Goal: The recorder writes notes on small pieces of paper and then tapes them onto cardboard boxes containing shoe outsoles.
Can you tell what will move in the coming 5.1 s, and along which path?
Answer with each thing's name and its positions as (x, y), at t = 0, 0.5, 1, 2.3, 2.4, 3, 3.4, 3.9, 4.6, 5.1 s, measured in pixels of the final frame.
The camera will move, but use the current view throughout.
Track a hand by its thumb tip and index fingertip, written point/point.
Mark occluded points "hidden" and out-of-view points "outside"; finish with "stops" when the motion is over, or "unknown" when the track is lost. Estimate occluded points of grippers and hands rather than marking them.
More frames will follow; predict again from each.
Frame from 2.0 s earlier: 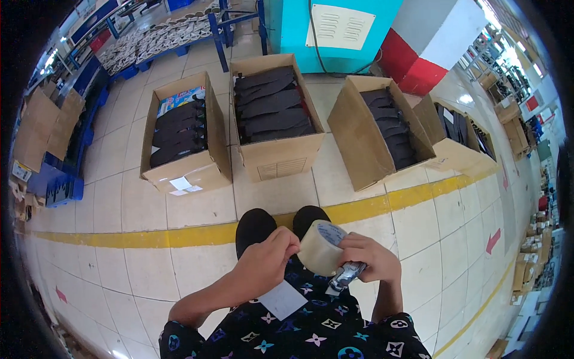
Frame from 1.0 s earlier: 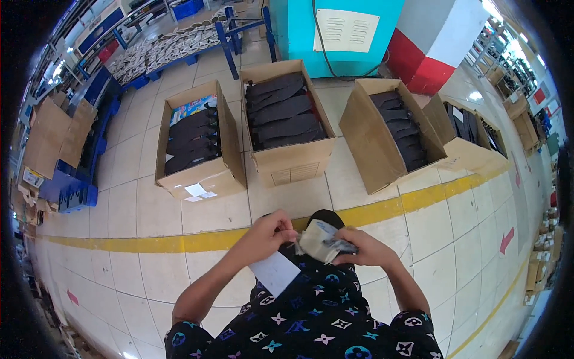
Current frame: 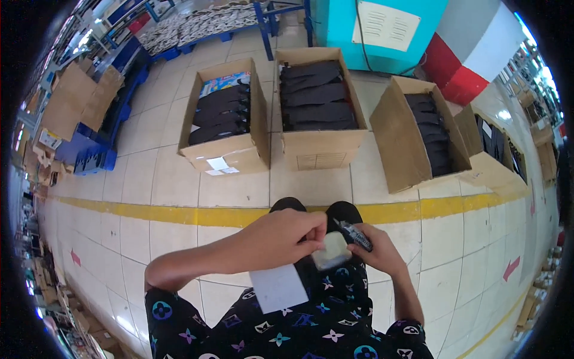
roll of clear tape: (331, 250) (300, 189) (290, 198) (295, 178) (289, 179) (267, 183) (280, 151) (321, 197) (373, 157) (342, 215)
utility knife: (354, 235) (321, 175) (364, 175) (351, 113) (347, 111) (331, 97) (338, 146) (347, 198) (364, 170) (353, 213)
small white paper note: (278, 287) (244, 215) (311, 214) (302, 144) (295, 147) (273, 145) (274, 111) (305, 175) (336, 149) (318, 185)
left hand: (322, 245)/(314, 239) (280, 156)/(275, 150) (289, 147)/(278, 137) (294, 95)/(289, 86) (285, 91)/(280, 82) (271, 100)/(257, 86) (271, 65)/(252, 55) (254, 145)/(249, 143) (302, 160)/(298, 157) (286, 184)/(284, 182)
right hand: (348, 247)/(355, 232) (291, 203)/(306, 199) (333, 191)/(347, 189) (325, 127)/(338, 128) (320, 131)/(337, 130) (309, 121)/(327, 121) (320, 148)/(320, 141) (333, 212)/(342, 198) (373, 171)/(373, 169) (347, 223)/(348, 213)

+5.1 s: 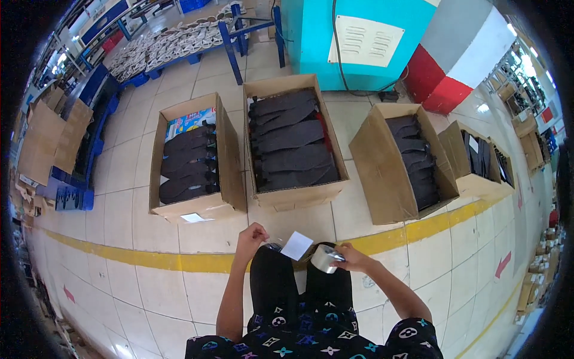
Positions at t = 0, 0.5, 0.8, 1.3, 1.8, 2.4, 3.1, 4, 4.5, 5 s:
roll of clear tape: (325, 258) (343, 214) (353, 199) (346, 202) (345, 203) (344, 201) (349, 202) (355, 204) (346, 203) (349, 202)
utility knife: (336, 256) (348, 226) (352, 211) (341, 215) (339, 216) (339, 215) (334, 216) (335, 215) (325, 213) (327, 212)
small white paper note: (297, 246) (303, 217) (306, 200) (297, 199) stops
left hand: (264, 234)/(262, 232) (273, 223)/(268, 222) (272, 206)/(269, 205) (268, 206)/(263, 207) (270, 212)/(259, 217) (337, 221)/(334, 208) (344, 218)/(339, 203) (339, 215)/(336, 202) (337, 215)/(336, 206) (332, 216)/(331, 203)
right hand: (330, 267)/(331, 255) (354, 230)/(350, 222) (363, 215)/(358, 206) (350, 219)/(347, 212) (346, 220)/(344, 212) (346, 220)/(346, 212) (329, 225)/(338, 212) (330, 225)/(339, 210) (319, 223)/(329, 211) (318, 224)/(327, 209)

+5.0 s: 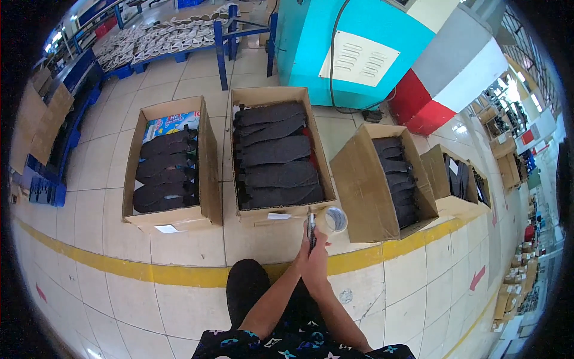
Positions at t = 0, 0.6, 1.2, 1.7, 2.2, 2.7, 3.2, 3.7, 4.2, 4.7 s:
roll of clear tape: (332, 221) (339, 218) (331, 280) (315, 306) (295, 308) (238, 313) (241, 313) (245, 304) (281, 284) (337, 250)
utility knife: (311, 232) (324, 237) (367, 270) (347, 287) (328, 263) (304, 213) (285, 219) (292, 216) (393, 266) (361, 247)
left hand: (314, 234)/(312, 221) (340, 229)/(328, 212) (328, 285)/(329, 263) (313, 311)/(319, 289) (294, 314)/(296, 292) (241, 320)/(230, 298) (244, 319)/(235, 296) (245, 313)/(241, 289) (279, 285)/(286, 270) (340, 257)/(329, 234)
right hand: (302, 243)/(312, 228) (324, 245)/(340, 231) (355, 270)/(354, 263) (333, 297)/(339, 284) (320, 266)/(322, 260) (298, 222)/(295, 211) (292, 224)/(280, 213) (297, 220)/(285, 207) (393, 271)/(396, 253) (361, 250)/(362, 235)

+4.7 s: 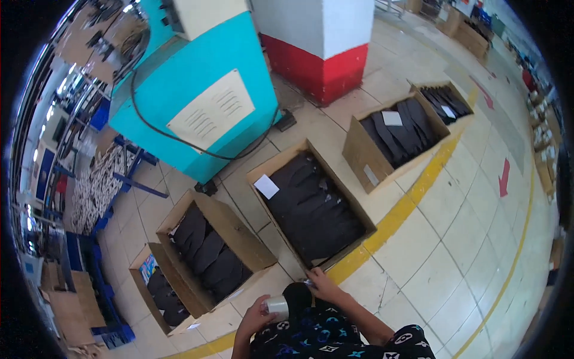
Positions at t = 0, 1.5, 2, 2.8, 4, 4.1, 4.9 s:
roll of clear tape: (276, 309) (310, 321) (326, 343) (312, 327) (326, 327) (326, 330) (321, 355)
utility knife: (310, 284) (348, 278) (367, 331) (331, 338) (359, 290) (332, 287) (297, 326)
small white paper note: (266, 187) (330, 280) (350, 343) (316, 344) (341, 285) (313, 289) (296, 332)
left hand: (277, 316)/(268, 297) (301, 323)/(297, 314) (319, 335)/(319, 332) (308, 343)/(305, 329) (326, 339)/(330, 337) (327, 343)/(331, 339) (335, 358)/(334, 355)
right hand: (312, 286)/(306, 274) (335, 282)/(335, 262) (355, 338)/(355, 334) (325, 342)/(319, 338) (346, 290)/(346, 291) (323, 294)/(324, 291) (298, 329)/(293, 326)

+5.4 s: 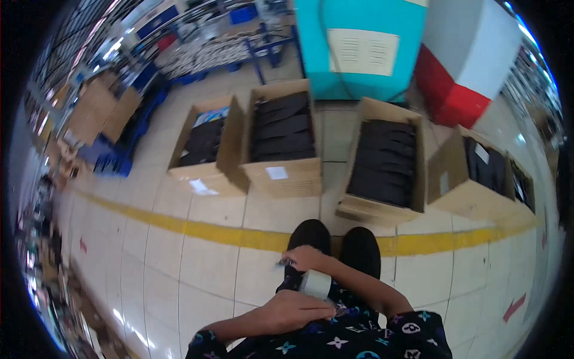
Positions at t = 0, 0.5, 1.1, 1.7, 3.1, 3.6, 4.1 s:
roll of clear tape: (316, 285) (335, 270) (348, 238) (331, 199) (395, 242) (394, 236) (398, 233)
utility knife: (285, 261) (391, 199) (397, 204) (378, 170) (417, 256) (412, 252) (414, 251)
small white paper note: (326, 238) (381, 193) (380, 200) (352, 167) (380, 228) (383, 218) (382, 211)
left hand: (313, 317)/(331, 312) (335, 264)/(346, 255) (359, 170)/(361, 166) (352, 112)/(352, 113) (341, 226)/(340, 220) (345, 217)/(344, 215) (349, 211)/(350, 211)
right hand: (292, 269)/(283, 263) (380, 197)/(382, 193) (379, 197)/(381, 194) (362, 168)/(360, 165) (398, 257)/(399, 250) (395, 248)/(397, 242) (392, 246)/(400, 242)

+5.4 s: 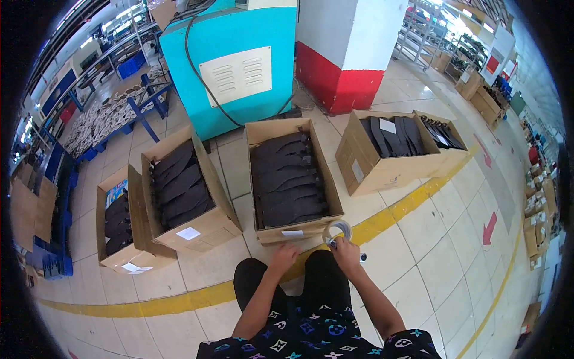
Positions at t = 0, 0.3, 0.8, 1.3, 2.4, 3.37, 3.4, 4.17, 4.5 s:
roll of clear tape: (337, 234) (337, 236) (336, 237) (339, 237) (338, 237) (359, 249) (359, 251) (352, 265) (356, 268)
utility knife: (352, 252) (353, 253) (346, 246) (343, 277) (322, 242) (376, 241) (379, 242) (371, 260) (375, 263)
small white paper note: (292, 234) (296, 233) (292, 236) (292, 236) (292, 236) (292, 236) (292, 236) (279, 240) (280, 241)
left hand: (295, 247)/(288, 250) (282, 242)/(279, 241) (334, 252)/(331, 246) (338, 250)/(325, 236) (329, 244)/(330, 237) (354, 252)/(349, 242) (355, 255)/(350, 244) (277, 248)/(268, 245) (277, 247)/(271, 246)
right hand: (332, 246)/(340, 244) (331, 247)/(339, 244) (341, 249)/(353, 237) (336, 289)/(339, 281) (318, 260)/(329, 241) (365, 250)/(371, 242) (371, 250)/(375, 244) (365, 267)/(365, 262) (370, 270)/(370, 265)

